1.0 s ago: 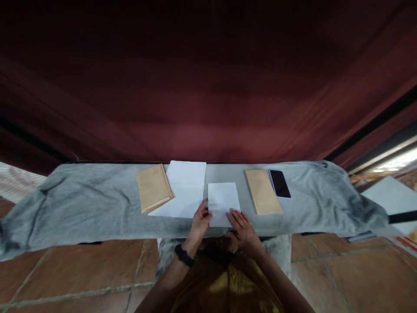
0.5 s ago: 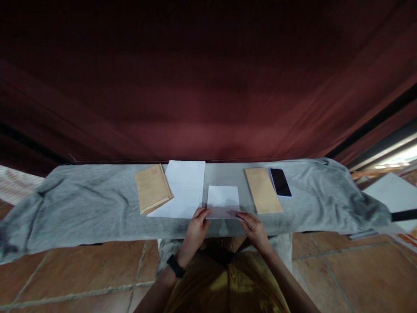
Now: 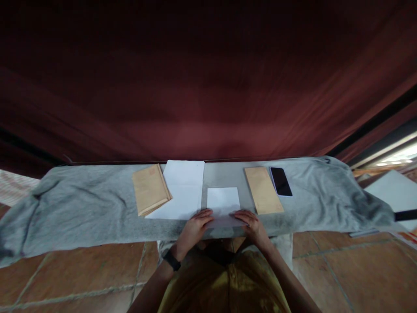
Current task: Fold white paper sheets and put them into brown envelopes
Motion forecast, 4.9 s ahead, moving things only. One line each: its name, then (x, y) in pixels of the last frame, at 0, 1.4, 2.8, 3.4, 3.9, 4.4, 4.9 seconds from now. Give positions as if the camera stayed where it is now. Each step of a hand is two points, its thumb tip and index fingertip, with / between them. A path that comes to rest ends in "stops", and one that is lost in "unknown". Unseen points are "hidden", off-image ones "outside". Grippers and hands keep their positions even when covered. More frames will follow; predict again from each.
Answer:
left hand: (207, 224)/(216, 221) (210, 201)/(207, 192) (221, 207)/(216, 194) (230, 206)/(226, 193) (223, 205)/(222, 191) (226, 205)/(222, 191) (230, 211)/(228, 198)
right hand: (244, 224)/(233, 217) (238, 204)/(238, 195) (229, 206)/(231, 193) (233, 206)/(233, 193) (226, 206)/(227, 193) (229, 209)/(231, 195) (232, 209)/(233, 195)

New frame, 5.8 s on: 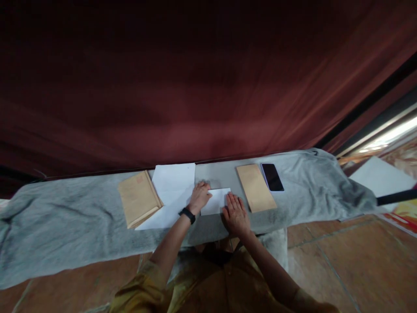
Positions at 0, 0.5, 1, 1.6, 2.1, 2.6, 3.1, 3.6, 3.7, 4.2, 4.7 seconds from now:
left hand: (210, 194)/(211, 192) (213, 209)/(217, 210) (209, 223)/(219, 212) (220, 213)/(217, 198) (215, 213)/(209, 198) (215, 213)/(206, 200) (224, 215)/(220, 201) (220, 216)/(216, 202) (219, 217)/(217, 201) (221, 219)/(216, 203) (222, 225)/(214, 206)
right hand: (225, 209)/(227, 195) (246, 211)/(246, 197) (226, 215)/(224, 202) (225, 214)/(224, 200) (223, 213)/(227, 198) (224, 212)/(229, 198) (228, 213)/(228, 198) (223, 211)/(224, 197) (218, 211)/(218, 198) (223, 214)/(223, 199) (224, 213)/(227, 198)

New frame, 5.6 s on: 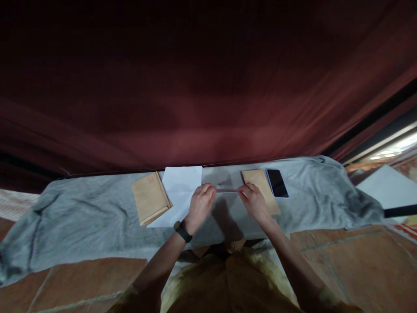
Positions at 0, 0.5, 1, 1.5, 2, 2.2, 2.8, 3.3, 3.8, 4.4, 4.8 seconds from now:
folded white paper sheet: (226, 190) (226, 211) stops
left hand: (213, 196)/(216, 196) (211, 228)/(220, 224) (222, 220)/(223, 205) (225, 218)/(227, 204) (220, 217)/(221, 203) (223, 217)/(222, 203) (231, 220)/(231, 206) (225, 220)/(228, 205) (220, 215)/(217, 201) (220, 213)/(220, 201) (220, 208)/(221, 203)
right hand: (239, 194)/(237, 194) (240, 225)/(235, 224) (227, 217)/(229, 203) (233, 215)/(234, 201) (228, 219)/(234, 205) (230, 220)/(236, 205) (258, 244)/(247, 229) (224, 219)/(224, 205) (229, 217)/(231, 204) (230, 217)/(233, 203) (229, 222)/(232, 208)

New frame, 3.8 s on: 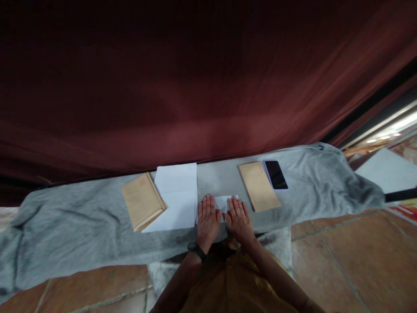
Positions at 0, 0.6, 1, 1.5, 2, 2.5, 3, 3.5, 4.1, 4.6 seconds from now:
left hand: (218, 212)/(214, 199) (218, 210)/(218, 198) (217, 205)/(219, 200) (216, 204)/(213, 207) (212, 211)/(209, 209) (217, 212)/(212, 215) (234, 217)/(233, 204) (229, 210)/(227, 197) (235, 204)/(236, 191) (226, 215)/(226, 201)
right hand: (227, 214)/(229, 200) (228, 214)/(231, 199) (228, 219)/(230, 205) (240, 216)/(244, 202) (236, 207)/(231, 203) (231, 212)/(230, 199) (233, 220)/(230, 204) (236, 226)/(234, 212) (238, 230)/(233, 217) (238, 230)/(233, 218)

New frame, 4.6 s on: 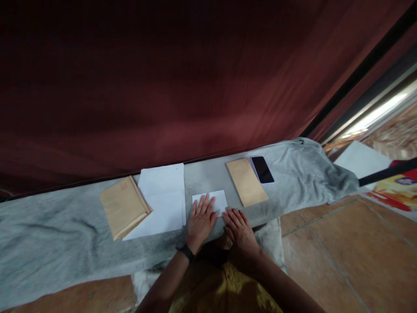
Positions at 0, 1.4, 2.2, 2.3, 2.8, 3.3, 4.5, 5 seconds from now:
folded white paper sheet: (210, 205) (214, 188) (211, 211) stops
left hand: (215, 213)/(215, 200) (206, 194)/(210, 193) (216, 220)/(220, 207) (220, 219)/(221, 205) (228, 211)/(228, 198) (212, 219)/(216, 203) (214, 217)/(210, 202) (215, 218)/(210, 203)
right hand: (228, 227)/(223, 216) (226, 197)/(224, 183) (221, 219)/(218, 206) (223, 220)/(219, 206) (226, 223)/(222, 211) (215, 213)/(214, 200) (223, 210)/(225, 200) (226, 198)/(225, 197)

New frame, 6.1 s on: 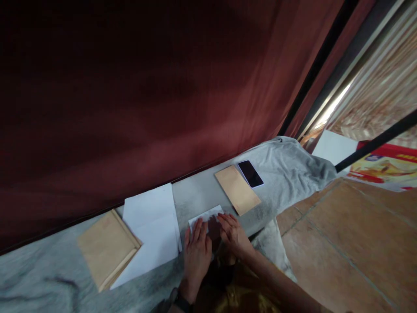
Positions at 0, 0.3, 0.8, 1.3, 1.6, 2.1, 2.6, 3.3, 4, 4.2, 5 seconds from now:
folded white paper sheet: (207, 226) (208, 226) (208, 226) (208, 226) (207, 226) (206, 225) (206, 226) (210, 216) (204, 220) stops
left hand: (205, 240)/(208, 225) (211, 232)/(210, 217) (223, 225)/(221, 210) (207, 231)/(208, 215) (204, 233)/(203, 217) (204, 231)/(200, 217) (207, 232)/(204, 216) (204, 229)/(203, 220) (191, 223)/(192, 206) (208, 224)/(204, 211) (202, 227)/(196, 213)
right hand: (224, 232)/(215, 219) (220, 236)/(216, 221) (227, 247)/(220, 232) (213, 230)/(211, 215) (212, 228)/(212, 213) (211, 229)/(212, 213) (213, 212)/(207, 207) (218, 223)/(220, 229) (213, 223)/(210, 208) (215, 225)/(211, 209) (210, 223)/(210, 208)

